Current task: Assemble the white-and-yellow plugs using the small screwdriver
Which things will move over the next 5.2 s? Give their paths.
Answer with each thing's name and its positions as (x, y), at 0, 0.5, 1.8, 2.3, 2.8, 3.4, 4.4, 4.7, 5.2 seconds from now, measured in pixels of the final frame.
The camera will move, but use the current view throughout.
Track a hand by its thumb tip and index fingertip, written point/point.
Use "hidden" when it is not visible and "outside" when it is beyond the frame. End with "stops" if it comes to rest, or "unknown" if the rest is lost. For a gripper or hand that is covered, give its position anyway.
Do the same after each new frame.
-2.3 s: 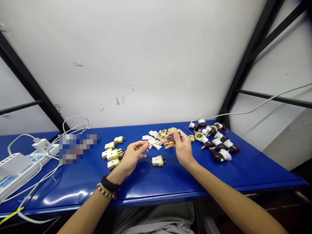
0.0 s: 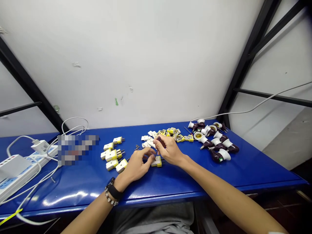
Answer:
small red-handled screwdriver: (159, 146) (158, 145) (156, 145) (157, 145) (157, 146) (157, 147) (176, 127) (172, 138) (165, 149)
white-and-yellow plug: (156, 162) (156, 162) (157, 160) (157, 160) (157, 160) (158, 160) (157, 159) (127, 144) (108, 157)
yellow plug base: hidden hidden hidden hidden hidden hidden hidden (168, 143) (159, 154)
left hand: (155, 156)/(158, 156) (157, 156)/(159, 158) (156, 156)/(158, 156) (156, 155)/(158, 157) (155, 155)/(158, 159) (155, 155)/(158, 159) (157, 163)/(159, 157) (128, 148)/(128, 143) (139, 147)/(144, 142)
right hand: (154, 140)/(156, 147) (149, 144)/(154, 148) (154, 146)/(155, 145) (153, 146)/(157, 149) (153, 145)/(152, 144) (153, 144)/(154, 147) (171, 125)/(170, 124) (166, 144)/(169, 138) (158, 161)/(163, 153)

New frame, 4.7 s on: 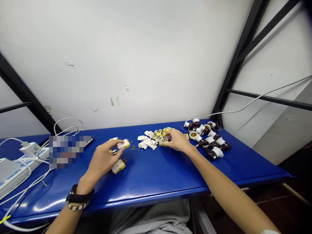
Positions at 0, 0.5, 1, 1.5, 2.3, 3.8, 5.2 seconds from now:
small red-handled screwdriver: (169, 137) (161, 148) (160, 151) (160, 150) (160, 151) (161, 136) (158, 141)
white-and-yellow plug: (124, 144) (104, 157) stops
yellow plug base: (164, 142) (156, 153) (154, 159) stops
white plug cover: (143, 146) (143, 146) (144, 145) (150, 147) (152, 157) stops
left hand: (125, 148)/(125, 143) (136, 147)/(141, 142) (145, 148)/(146, 142) (150, 151)/(151, 146) (152, 161)/(154, 156) (143, 153)/(143, 155) (153, 154)/(154, 150)
right hand: (162, 144)/(166, 137) (155, 160)/(159, 152) (157, 165)/(155, 153) (157, 163)/(155, 149) (157, 164)/(154, 157) (162, 127)/(160, 131) (156, 134)/(158, 138)

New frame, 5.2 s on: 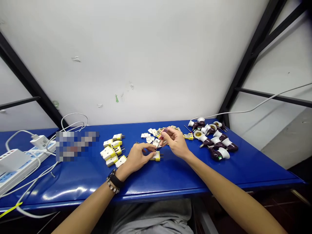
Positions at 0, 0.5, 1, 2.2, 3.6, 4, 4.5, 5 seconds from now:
small red-handled screwdriver: (161, 139) (159, 141) (156, 142) (153, 141) (155, 143) (154, 142) (164, 133) (173, 136)
yellow plug base: (156, 157) (156, 157) (156, 158) (155, 158) (156, 158) (156, 158) (155, 158) (116, 143)
white plug cover: (155, 155) (155, 155) (154, 156) (154, 156) (155, 156) (154, 156) (153, 156) (111, 143)
left hand: (156, 152)/(157, 148) (155, 153)/(156, 153) (155, 152)/(156, 155) (155, 151)/(156, 154) (154, 151)/(156, 156) (153, 151)/(157, 156) (156, 159)/(157, 149) (118, 143)/(116, 138)
right hand: (160, 132)/(161, 136) (157, 138)/(157, 142) (154, 140)/(152, 138) (152, 141)/(149, 137) (152, 141)/(150, 140) (152, 140)/(151, 141) (166, 126)/(164, 126) (167, 140)/(169, 138)

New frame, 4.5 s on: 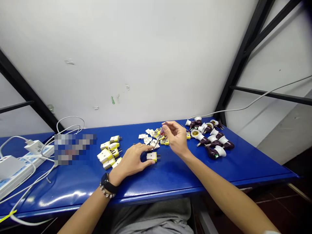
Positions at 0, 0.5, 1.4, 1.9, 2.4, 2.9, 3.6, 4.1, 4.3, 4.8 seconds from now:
small red-handled screwdriver: (160, 133) (171, 136) (170, 143) (169, 148) (161, 152) (160, 153) (161, 154) (162, 149) (164, 142) (168, 134)
yellow plug base: (153, 158) (113, 144) stops
white plug cover: (151, 156) (108, 145) stops
yellow plug base: hidden (164, 142) (165, 141) (163, 154) (154, 161) stops
white plug cover: hidden (145, 150) (147, 154) (147, 158) (153, 158) stops
left hand: (154, 159)/(155, 149) (115, 144)/(114, 140) (147, 154)/(149, 153) (148, 160)/(152, 156) (152, 162)/(153, 158) (153, 164)/(159, 156) (153, 164)/(157, 160) (142, 151)/(148, 145) (130, 148)/(132, 145) (132, 147)/(130, 150)
right hand: (163, 126)/(161, 126) (165, 140)/(167, 138) (168, 144)/(168, 139) (167, 159)/(166, 150) (154, 169)/(150, 146) (155, 169)/(150, 148) (155, 168)/(154, 158) (155, 164)/(153, 150) (157, 145)/(158, 145) (162, 134)/(163, 138)

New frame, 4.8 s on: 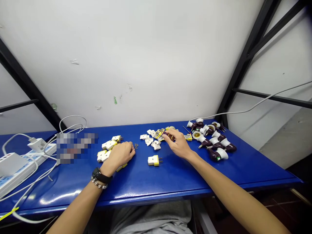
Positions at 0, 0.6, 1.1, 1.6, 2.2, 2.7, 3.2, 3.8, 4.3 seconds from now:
small red-handled screwdriver: (169, 135) (161, 128) (159, 131) (157, 138) (154, 144) stops
left hand: (133, 147)/(131, 150) (146, 143)/(147, 141) (146, 144)/(148, 142) (153, 154)/(155, 150) (153, 155)/(155, 156) (152, 155)/(155, 157) (153, 155)/(156, 157) (153, 155)/(153, 159) (152, 155)/(155, 160)
right hand: (163, 135)/(164, 139) (166, 119)/(163, 124) (162, 123)/(161, 127) (156, 129)/(158, 135) (150, 141)/(153, 145) (150, 142)/(149, 143) (149, 145)/(150, 146) (149, 145)/(150, 141) (149, 145)/(147, 142)

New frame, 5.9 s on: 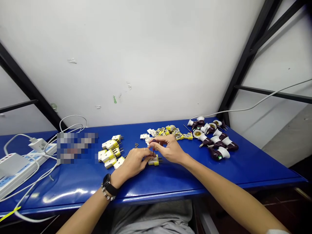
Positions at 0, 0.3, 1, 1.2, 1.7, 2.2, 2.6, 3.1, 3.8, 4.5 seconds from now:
small red-handled screwdriver: (154, 145) (153, 145) hidden hidden hidden (163, 152) (163, 152) (162, 153) (163, 142) (165, 134)
yellow plug base: (155, 161) (155, 161) (118, 154) (119, 156) (119, 154) (119, 154) (119, 154) (119, 154) hidden hidden
white plug cover: (153, 160) (153, 160) (115, 154) (116, 155) (114, 153) stops
yellow plug base: hidden (179, 137) (179, 137) (178, 140) (167, 154) (158, 158) (158, 160) (157, 160) stops
white plug cover: hidden hidden (157, 146) (157, 146) (157, 147) (156, 154) (157, 158) (156, 158) (153, 159) (153, 159)
left hand: (151, 156)/(155, 159) (152, 156)/(155, 159) (116, 156)/(115, 154) (122, 155)/(123, 150) (156, 150)/(156, 148) (154, 158)/(159, 155) (154, 162)/(158, 160) (153, 162)/(159, 160) (136, 147)/(138, 145) (136, 147)/(135, 149)
right hand: (149, 144)/(148, 148) (148, 144)/(150, 147) (184, 140)/(181, 136) (182, 144)/(179, 137) (171, 159)/(170, 155) (159, 165)/(158, 158) (158, 168)/(158, 160) (157, 169)/(156, 160) (155, 151)/(155, 146) (159, 134)/(157, 139)

